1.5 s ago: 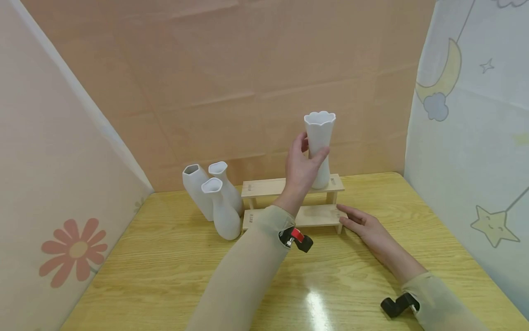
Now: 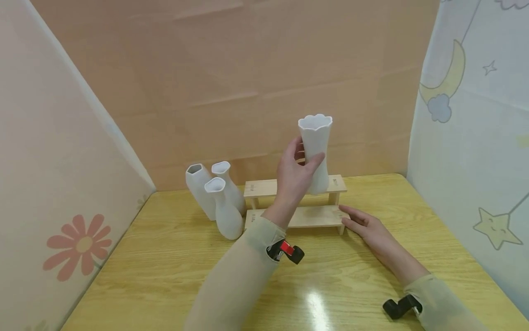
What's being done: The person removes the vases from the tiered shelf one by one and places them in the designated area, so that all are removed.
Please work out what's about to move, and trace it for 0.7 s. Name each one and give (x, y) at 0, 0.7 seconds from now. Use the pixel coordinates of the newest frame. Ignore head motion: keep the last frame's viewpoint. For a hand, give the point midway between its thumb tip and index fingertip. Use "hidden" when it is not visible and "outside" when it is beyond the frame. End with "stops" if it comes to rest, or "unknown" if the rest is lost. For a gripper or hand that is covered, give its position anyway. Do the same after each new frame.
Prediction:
white vase with scalloped rim: (316, 154) (299, 169)
left hand: (321, 145) (305, 158)

